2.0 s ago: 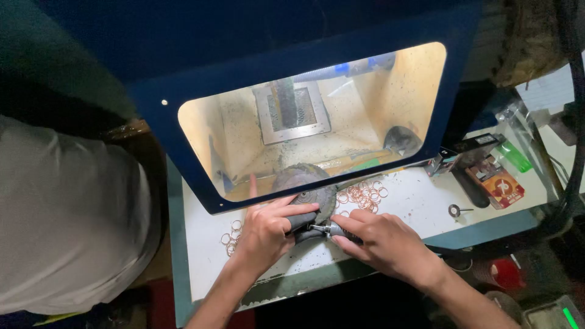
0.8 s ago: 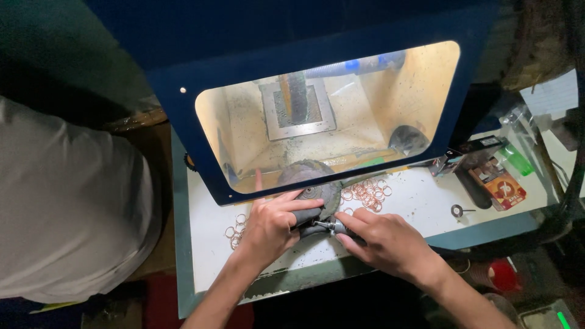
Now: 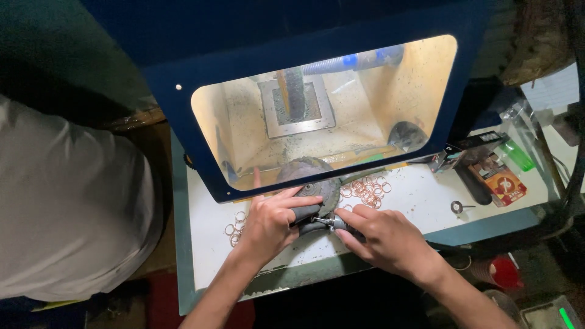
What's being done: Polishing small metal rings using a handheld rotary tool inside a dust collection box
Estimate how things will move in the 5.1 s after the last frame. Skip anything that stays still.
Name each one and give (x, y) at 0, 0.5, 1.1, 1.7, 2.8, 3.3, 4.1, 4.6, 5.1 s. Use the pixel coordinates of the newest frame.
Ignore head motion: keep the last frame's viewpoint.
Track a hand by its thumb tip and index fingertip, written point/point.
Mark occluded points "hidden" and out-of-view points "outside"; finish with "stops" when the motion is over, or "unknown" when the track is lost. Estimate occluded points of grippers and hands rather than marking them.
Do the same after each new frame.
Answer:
handheld rotary tool: (342, 224) (343, 224) (375, 229) (381, 226) (341, 214) (325, 207) (374, 194) (371, 189) (367, 220)
left hand: (300, 227)/(309, 227) (303, 227)/(301, 231) (299, 234)/(285, 244) (252, 243)/(246, 271) (297, 261)/(285, 265) (311, 222)/(308, 226) (304, 226)/(303, 234) (307, 224)/(305, 232) (295, 227)/(309, 227)
right hand: (340, 235)/(337, 214) (340, 235)/(337, 214) (370, 240)/(367, 212) (374, 236)/(375, 209) (327, 222)/(327, 180) (315, 219)/(320, 171) (368, 196)/(375, 183) (366, 189)/(375, 174) (352, 225)/(357, 206)

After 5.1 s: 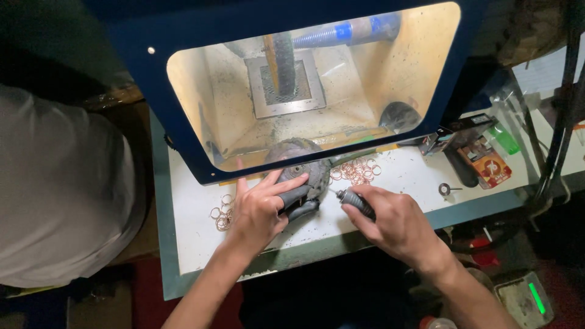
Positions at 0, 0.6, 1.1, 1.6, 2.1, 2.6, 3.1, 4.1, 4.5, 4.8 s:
handheld rotary tool: (356, 202) (331, 209) stops
left hand: (283, 210)/(298, 209) (300, 207)/(298, 204) (301, 206)/(299, 202) (302, 206)/(299, 203) (301, 204)/(298, 202) (297, 201)/(299, 201) (289, 200)/(300, 203) (282, 201)/(297, 205) (286, 201)/(298, 205) (292, 201)/(299, 203)
right hand: (341, 207)/(347, 188) (327, 216)/(327, 197) stops

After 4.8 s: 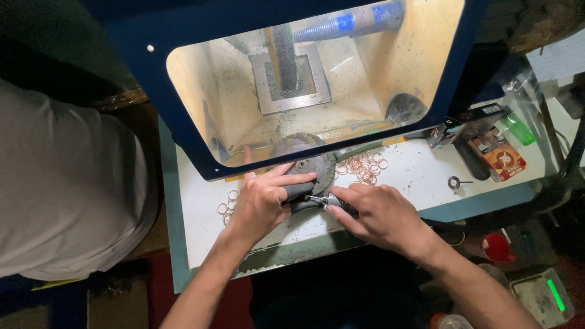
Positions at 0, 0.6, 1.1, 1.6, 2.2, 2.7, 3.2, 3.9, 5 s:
handheld rotary tool: (336, 202) (336, 202) (337, 203) (367, 206) (367, 206) (366, 206) (367, 206) (366, 206) (356, 195)
left hand: (298, 196)/(304, 198) (293, 196)/(304, 198) (298, 197)/(306, 196) (311, 197)/(313, 192) (248, 219)/(240, 244) (239, 220)/(235, 246) (214, 240)/(218, 253) (256, 215)/(225, 212) (304, 237)/(281, 213)
right hand: (332, 208)/(329, 192) (332, 209)/(329, 191) (332, 211)/(330, 191) (354, 211)/(356, 192) (360, 216)/(359, 190) (361, 215)/(359, 189) (361, 215)/(359, 188) (361, 215)/(358, 187) (348, 204)/(343, 175)

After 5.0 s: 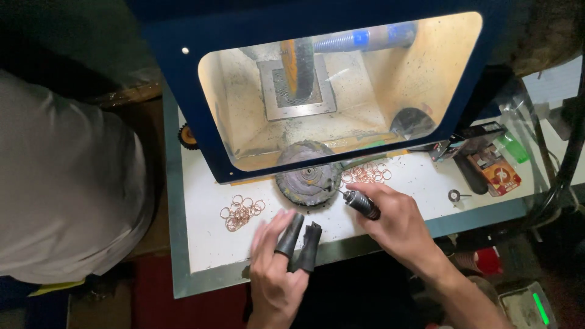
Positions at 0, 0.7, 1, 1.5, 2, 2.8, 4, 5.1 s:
handheld rotary tool: (361, 204) (354, 218) (349, 212) (339, 198) (330, 187) (384, 189) (379, 178) (345, 212)
small copper ring: hidden hidden (327, 213) (311, 211) (309, 203) (314, 207) stops
left hand: (311, 244)/(290, 219) (326, 233)/(314, 207) (326, 236)/(310, 207) (315, 230)/(302, 205) (306, 221)/(306, 198) (318, 214)/(310, 211) (315, 215)/(312, 206) (321, 213)/(317, 204)
right hand: (353, 213)/(349, 184) (339, 225)/(339, 214) (334, 220)/(337, 210) (323, 207)/(330, 207) (318, 202)/(320, 186) (379, 192)/(381, 176) (374, 181)/(381, 166) (341, 223)/(339, 203)

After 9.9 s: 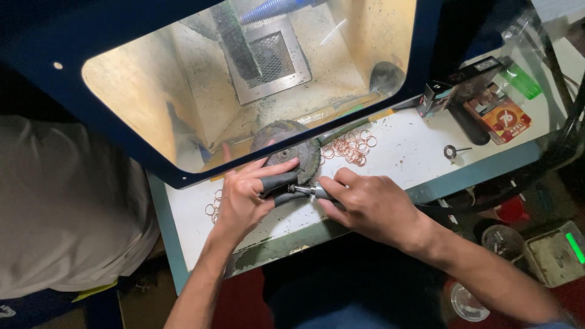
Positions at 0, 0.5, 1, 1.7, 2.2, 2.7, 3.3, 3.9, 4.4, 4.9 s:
handheld rotary tool: (324, 193) (323, 192) (322, 192) (322, 193) (339, 195) (322, 192) (322, 194) (322, 192) (323, 192) (360, 186)
right hand: (323, 205)/(322, 182) (321, 203)/(319, 181) (319, 202)/(320, 181) (321, 204)/(317, 181) (335, 206)/(332, 183) (318, 203)/(320, 183) (321, 205)/(318, 182) (318, 203)/(321, 183) (319, 204)/(320, 183) (349, 194)/(350, 174)

